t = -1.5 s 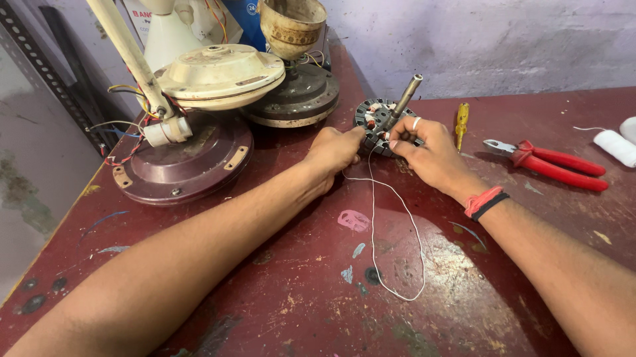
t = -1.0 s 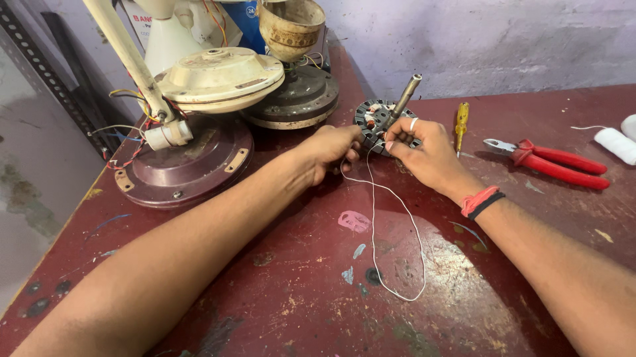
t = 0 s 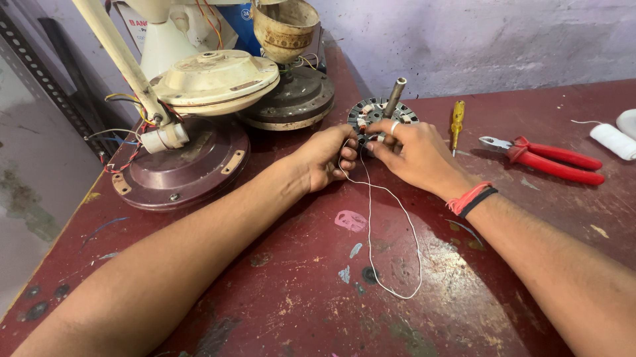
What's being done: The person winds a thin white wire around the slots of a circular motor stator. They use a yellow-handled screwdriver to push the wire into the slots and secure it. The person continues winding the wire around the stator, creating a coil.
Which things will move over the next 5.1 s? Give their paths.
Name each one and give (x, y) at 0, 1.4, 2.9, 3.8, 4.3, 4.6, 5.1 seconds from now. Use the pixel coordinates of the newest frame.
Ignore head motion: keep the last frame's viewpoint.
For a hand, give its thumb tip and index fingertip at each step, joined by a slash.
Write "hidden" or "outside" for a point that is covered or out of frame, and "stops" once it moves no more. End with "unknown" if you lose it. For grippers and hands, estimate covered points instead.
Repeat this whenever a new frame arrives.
thin white wire: (399, 238) (397, 236) (392, 232) (392, 232) (390, 232) (389, 232) (384, 232)
left hand: (355, 136)/(348, 141) (335, 125)/(336, 122) (342, 160)/(355, 136) (356, 151)/(350, 146) (358, 154)/(350, 153) (359, 153)/(352, 153) (365, 156)/(354, 149)
right hand: (370, 146)/(370, 131) (370, 158)/(372, 144) (391, 133)/(390, 136) (406, 133)/(390, 146) (388, 137)/(387, 128) (384, 136)/(382, 127) (385, 126)/(387, 122)

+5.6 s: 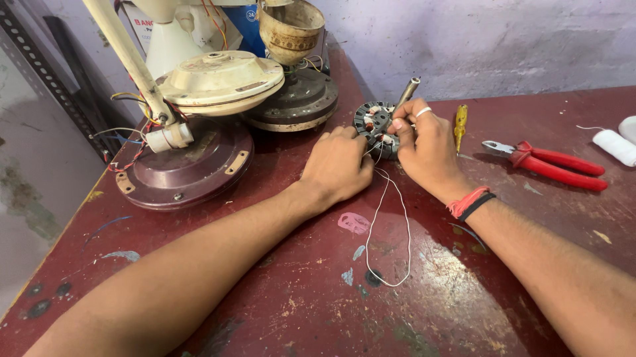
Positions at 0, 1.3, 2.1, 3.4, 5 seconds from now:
thin white wire: (390, 233) (355, 190) (357, 186) (355, 183) (326, 256)
left hand: (367, 158)/(360, 154) (352, 143)/(376, 125) (371, 138)/(369, 136) (349, 128)/(348, 140) (367, 162)/(370, 141)
right hand: (400, 121)/(400, 120) (385, 133)/(386, 136) (387, 126)/(387, 127) (371, 164)/(367, 155) outside

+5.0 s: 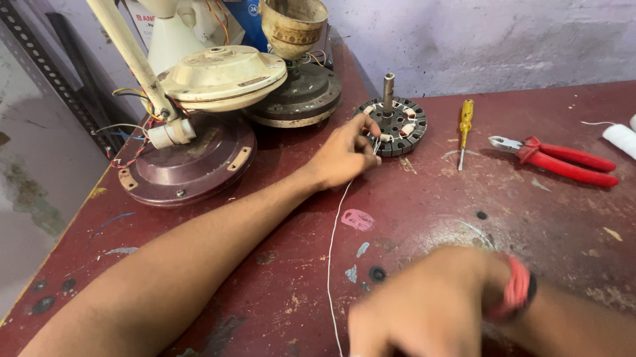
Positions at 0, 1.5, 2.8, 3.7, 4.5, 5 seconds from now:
thin white wire: (330, 253) (315, 234) (266, 269) (293, 270) (292, 273) (293, 278)
left hand: (372, 157)/(375, 136) (376, 157)/(375, 153) (379, 169)/(377, 165) (403, 188)/(395, 188) (406, 191)/(399, 188) (411, 191)/(401, 190)
right hand: outside (346, 232)/(365, 238) (396, 143)/(381, 118) (382, 137)/(392, 121) (383, 139)/(390, 114) (379, 140)/(388, 116)

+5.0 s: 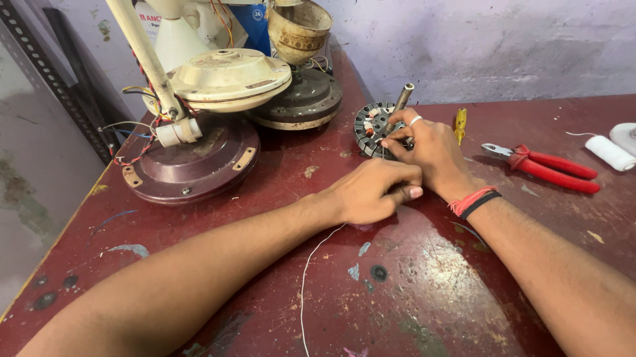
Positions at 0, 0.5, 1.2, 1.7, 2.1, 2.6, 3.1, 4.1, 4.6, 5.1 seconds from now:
thin white wire: (304, 273) (310, 273) (312, 278) (334, 277) (335, 285) (338, 275) (337, 285) (356, 264) stops
yellow-handled screwdriver: (460, 128) (460, 128) (460, 128) (460, 128) (460, 128) (460, 128) (460, 128) (482, 106) (469, 87) (448, 91)
left hand: (417, 191)/(407, 191) (421, 186)/(411, 188) (424, 197)/(415, 194) (418, 171)/(410, 181) (431, 189)/(421, 194) (429, 198)/(419, 196) (424, 194)/(415, 195) (370, 161)/(364, 136) (385, 163)/(373, 170) (388, 175)/(366, 177)
right hand: (385, 144)/(394, 121) (388, 145)/(400, 136) (391, 142)/(396, 119) (394, 148)/(397, 133) (391, 149)/(403, 141) (393, 144)/(402, 129) (389, 148)/(402, 138) (473, 131)/(468, 134) (421, 116)/(428, 110) (402, 132)/(415, 114)

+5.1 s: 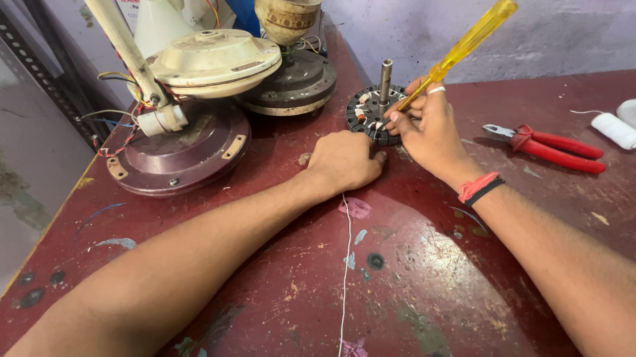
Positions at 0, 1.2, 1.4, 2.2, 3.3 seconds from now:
circular motor stator with shaft: (382, 114) (376, 115) (377, 114) (384, 112) (394, 110)
thin white wire: (349, 253) (336, 251) stops
yellow-handled screwdriver: (446, 64) (413, 79) (413, 79) (446, 59) (454, 51)
right hand: (397, 113)/(410, 93) (381, 123)/(385, 109) (384, 124)/(383, 116) (389, 114)/(398, 105) (401, 115)/(408, 105)

